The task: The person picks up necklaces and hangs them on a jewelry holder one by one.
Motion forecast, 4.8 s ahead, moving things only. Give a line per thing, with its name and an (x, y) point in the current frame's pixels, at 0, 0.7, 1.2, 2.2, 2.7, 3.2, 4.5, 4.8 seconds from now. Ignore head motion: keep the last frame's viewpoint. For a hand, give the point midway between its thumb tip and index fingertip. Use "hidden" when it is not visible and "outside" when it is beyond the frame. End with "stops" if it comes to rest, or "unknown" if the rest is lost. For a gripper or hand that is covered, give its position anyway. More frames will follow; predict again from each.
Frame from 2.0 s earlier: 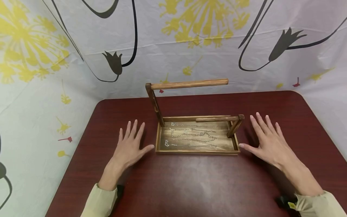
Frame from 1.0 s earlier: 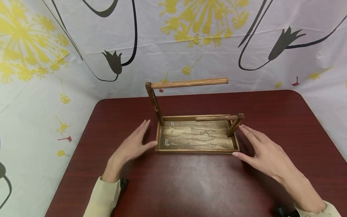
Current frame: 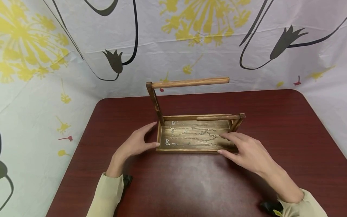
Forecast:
right hand: (223, 143) (209, 142) (202, 141) (194, 141) stops

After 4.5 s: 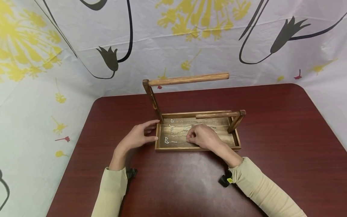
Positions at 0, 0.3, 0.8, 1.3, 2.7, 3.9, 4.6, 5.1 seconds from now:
thin silver necklace with pendant: (188, 142) (188, 142) (186, 139) (185, 136) (183, 133) (189, 135) (189, 130) (193, 127)
right hand: (190, 140) (191, 140) (189, 138) (188, 136) (186, 131) (191, 126) (195, 119) (198, 118)

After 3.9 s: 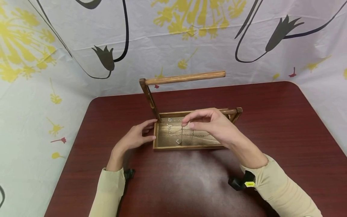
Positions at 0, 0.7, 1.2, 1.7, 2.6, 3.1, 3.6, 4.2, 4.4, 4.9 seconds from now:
thin silver necklace with pendant: (187, 133) (187, 128) (191, 126) (196, 122) (205, 116) (221, 114) (230, 116) (245, 116) (249, 114) (254, 111)
right hand: (188, 124) (192, 118) (195, 117) (199, 113) (212, 108) (227, 106) (239, 102) (256, 99) (259, 96) (268, 91)

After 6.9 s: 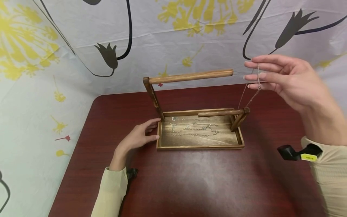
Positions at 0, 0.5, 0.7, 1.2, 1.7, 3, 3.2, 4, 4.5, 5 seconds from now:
thin silver necklace with pendant: (249, 91) (244, 90) (240, 89) (233, 89) (222, 90) (201, 96) (197, 97) (192, 97) (192, 98) (188, 99)
right hand: (259, 68) (251, 66) (248, 65) (238, 64) (227, 67) (197, 77) (194, 78) (188, 83) (189, 83) (188, 79)

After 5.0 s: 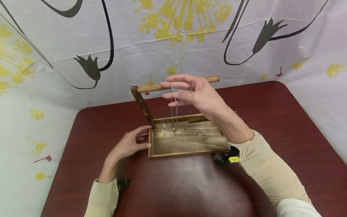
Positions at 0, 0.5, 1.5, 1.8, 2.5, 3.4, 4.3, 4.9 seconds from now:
thin silver necklace with pendant: (173, 107) (172, 106) (159, 112) (157, 112) (156, 111) stops
right hand: (172, 87) (167, 90) (154, 98) (151, 99) (151, 101) (159, 102) (170, 102) (179, 102)

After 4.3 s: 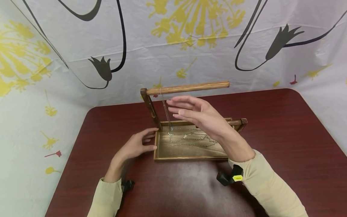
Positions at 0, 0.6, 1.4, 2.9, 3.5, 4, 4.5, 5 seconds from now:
right hand: (178, 105) (188, 106) (197, 107) (214, 118) (216, 129) (216, 136) (213, 142) (211, 141)

